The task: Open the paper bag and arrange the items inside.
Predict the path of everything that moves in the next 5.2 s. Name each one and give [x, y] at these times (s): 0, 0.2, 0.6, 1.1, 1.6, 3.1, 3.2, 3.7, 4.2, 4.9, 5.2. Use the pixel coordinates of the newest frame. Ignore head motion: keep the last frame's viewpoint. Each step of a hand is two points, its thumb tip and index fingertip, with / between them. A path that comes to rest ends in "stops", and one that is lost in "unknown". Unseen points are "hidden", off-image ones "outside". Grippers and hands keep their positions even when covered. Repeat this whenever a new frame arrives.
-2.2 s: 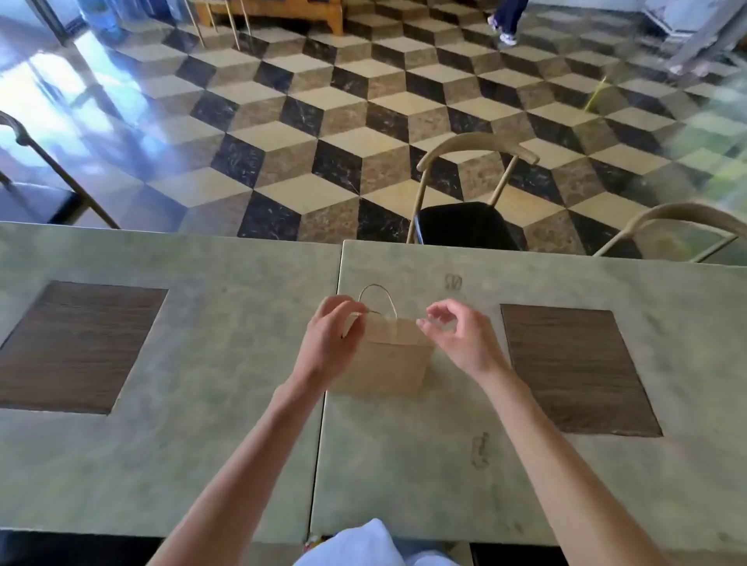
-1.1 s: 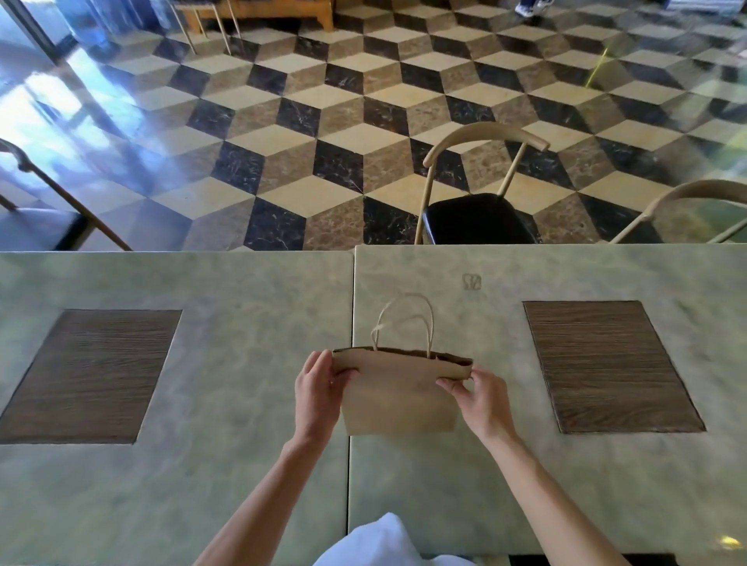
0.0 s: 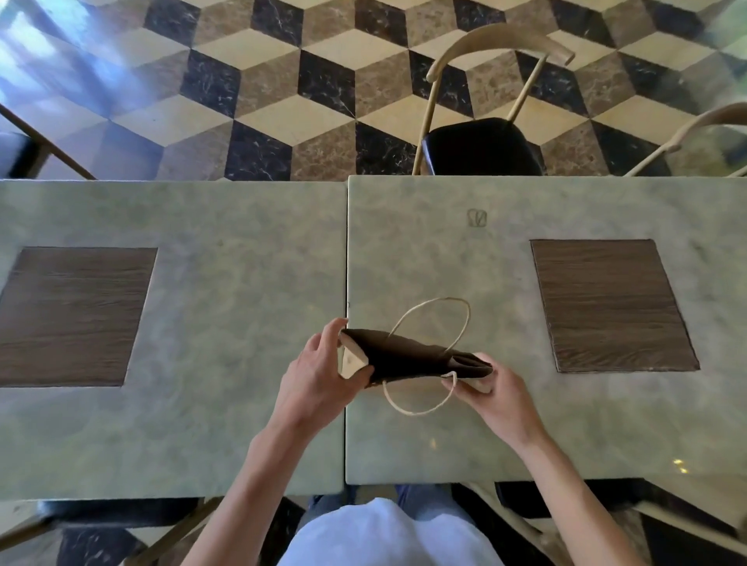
brown paper bag with handles: [411, 362] [410, 356] [407, 354] [404, 347] [421, 349] [426, 353] [425, 354] [425, 362] [427, 358] stops
paper coffee cup with black lid: hidden hidden hidden hidden [407, 370] [407, 370] [407, 370] [407, 370] [398, 372] [410, 380] [420, 380]
left hand: [373, 367]/[346, 317] [364, 354]/[334, 319] [333, 361]/[352, 338] [361, 355]/[358, 313] [331, 360]/[350, 311] [385, 398]/[355, 311] [384, 401]/[354, 312] [388, 407]/[354, 318] [391, 402]/[357, 314] stops
right hand: [444, 382]/[451, 367] [453, 395]/[457, 354] [472, 337]/[469, 344] [412, 366]/[394, 370] [451, 357]/[440, 341] [505, 377]/[483, 294] [503, 377]/[482, 295] [488, 391]/[476, 311] [404, 375]/[395, 363] [410, 392]/[410, 363] [403, 371]/[416, 357]

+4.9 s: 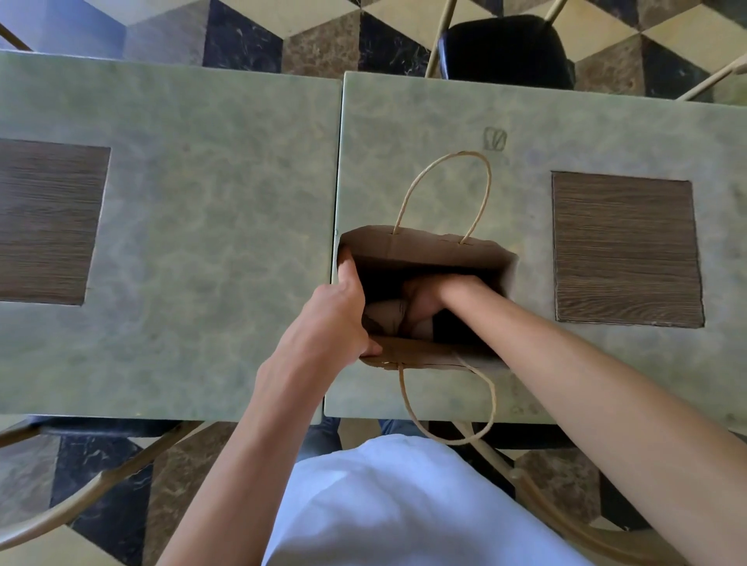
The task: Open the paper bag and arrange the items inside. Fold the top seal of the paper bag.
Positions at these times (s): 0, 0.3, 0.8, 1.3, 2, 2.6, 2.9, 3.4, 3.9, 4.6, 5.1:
paper coffee cup with black lid: [399, 319] [409, 320] [404, 307] stops
left hand: [379, 347]/[341, 248] [379, 349]/[344, 248] [381, 345]/[343, 249] [383, 340]/[342, 243] [381, 346]/[344, 245] [378, 344]/[342, 245] [377, 334]/[346, 244] [362, 347]/[351, 250] [364, 346]/[347, 248] [375, 330]/[362, 235] [396, 366]/[352, 242]
right hand: [398, 333]/[401, 302] [391, 310]/[408, 296] [398, 284]/[396, 303] [400, 282]/[399, 302] [420, 274]/[415, 301] [435, 275]/[437, 287] [494, 312]/[495, 268] [513, 336]/[507, 244] [511, 334]/[508, 236] [500, 331]/[522, 244] [490, 349]/[508, 267]

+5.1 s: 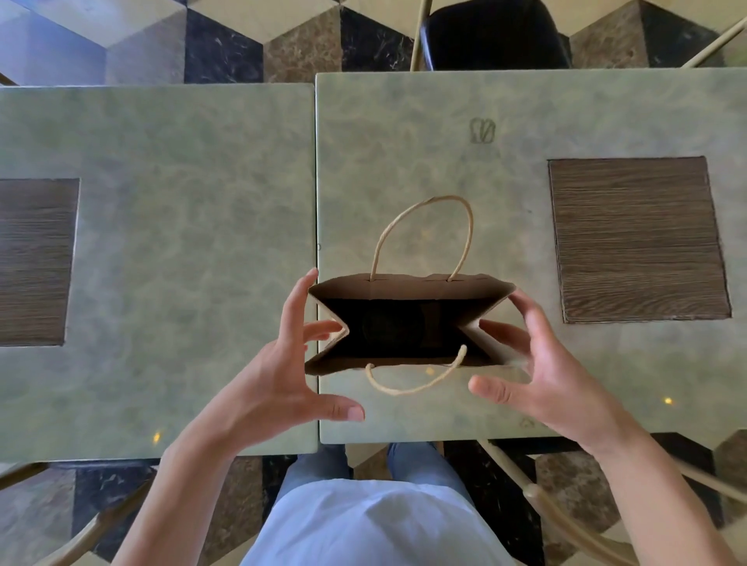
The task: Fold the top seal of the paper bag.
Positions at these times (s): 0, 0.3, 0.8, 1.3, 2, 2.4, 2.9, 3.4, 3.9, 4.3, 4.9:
brown paper bag with handles: [405, 324] [410, 331] [403, 328] [398, 333] [394, 334] [393, 341] [388, 337] [387, 335] [391, 336] stops
left hand: [370, 416]/[316, 271] [335, 363]/[329, 299] [338, 314]/[343, 309] [352, 326]/[349, 308] [394, 351]/[382, 298] [366, 339]/[378, 308] [377, 345]/[388, 304] [372, 317]/[363, 316] [370, 316]/[363, 289] [365, 314]/[357, 283] [349, 316]/[350, 336]
right hand: [477, 392]/[498, 283] [467, 375]/[485, 283] [471, 333]/[461, 329] [442, 343]/[448, 315] [405, 344]/[402, 291] [417, 348]/[404, 308] [399, 349]/[402, 305] [391, 315]/[402, 316] [392, 316]/[400, 299] [385, 321]/[396, 287] [416, 317]/[450, 333]

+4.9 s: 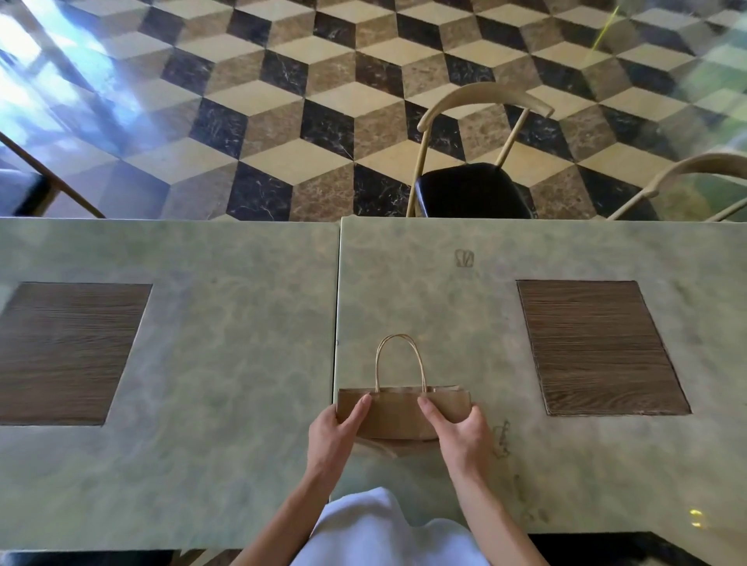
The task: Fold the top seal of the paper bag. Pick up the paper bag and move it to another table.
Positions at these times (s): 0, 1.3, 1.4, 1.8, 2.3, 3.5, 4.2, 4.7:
brown paper bag with handles: [402, 419] [382, 413] [382, 411] [371, 402] [337, 314] [49, 435] hidden hidden
left hand: [367, 396]/[365, 416] [334, 396]/[338, 408] [323, 391]/[318, 412] [305, 378]/[304, 403] [235, 256]/[239, 278] outside unknown
right hand: [419, 399]/[448, 416] [423, 397]/[423, 409] [427, 391]/[425, 409] [429, 369]/[420, 397] [434, 253]/[435, 310] [128, 216]/[267, 285] unknown

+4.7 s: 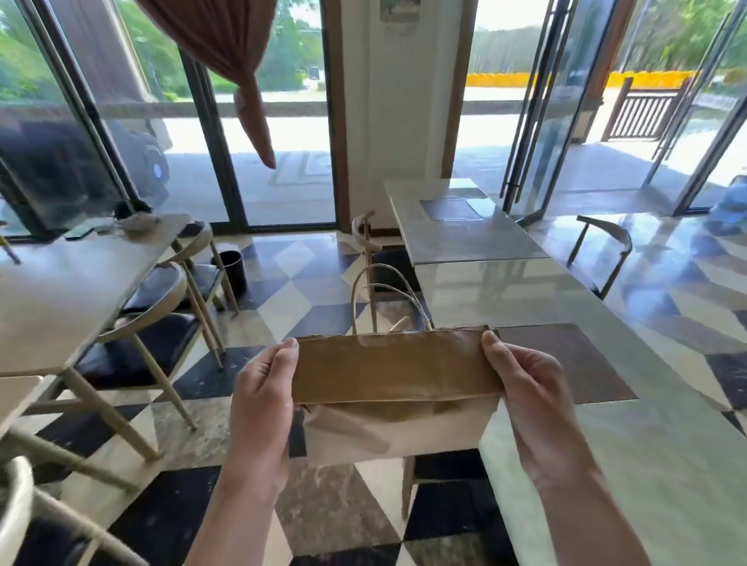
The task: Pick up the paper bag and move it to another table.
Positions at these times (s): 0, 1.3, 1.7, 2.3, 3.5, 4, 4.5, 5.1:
brown paper bag with handles: [393, 396] [291, 219] [274, 187] [290, 163] [341, 131] [379, 139] [409, 163] [418, 189]
left hand: [292, 336]/[317, 359] [239, 198]/[252, 207] [236, 171]/[246, 178] [262, 149]/[268, 154] [331, 119]/[333, 126] [378, 131]/[379, 135] [410, 158]/[404, 158] [421, 181]/[416, 182]
right hand: [487, 331]/[483, 390] [333, 191]/[322, 209] [311, 167]/[297, 178] [319, 147]/[313, 162] [358, 119]/[360, 139] [396, 135]/[390, 142] [423, 164]/[416, 165] [429, 195]/[420, 194]

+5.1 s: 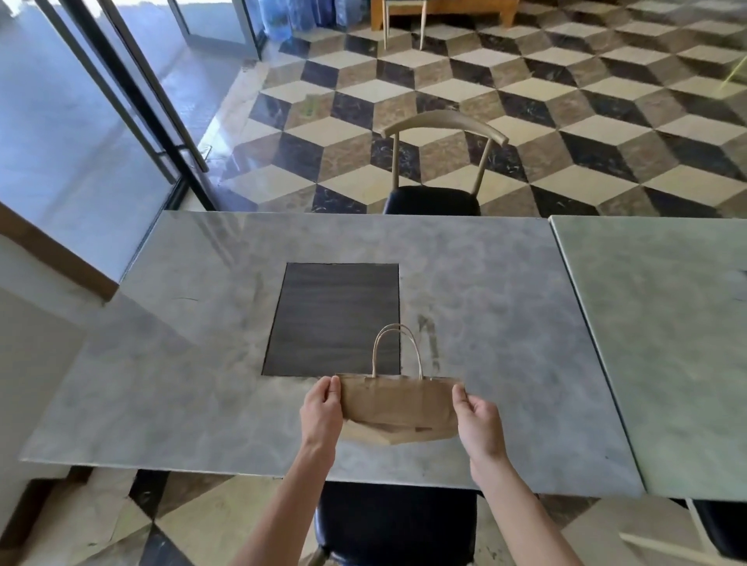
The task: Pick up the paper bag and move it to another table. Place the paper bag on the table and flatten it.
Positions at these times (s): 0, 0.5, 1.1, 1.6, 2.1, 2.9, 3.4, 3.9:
left hand: [333, 379]/[338, 402] [340, 380]/[342, 392] [391, 403]/[392, 375] [395, 425]/[391, 368] [398, 453]/[394, 382] [385, 438]/[391, 373] [355, 418]/[376, 368] [356, 423]/[363, 394]
right hand: [457, 386]/[468, 422] [448, 396]/[460, 385] [399, 407]/[407, 380] [408, 443]/[411, 381] [402, 454]/[412, 386] [415, 431]/[410, 371] [419, 430]/[418, 373] [424, 425]/[433, 381]

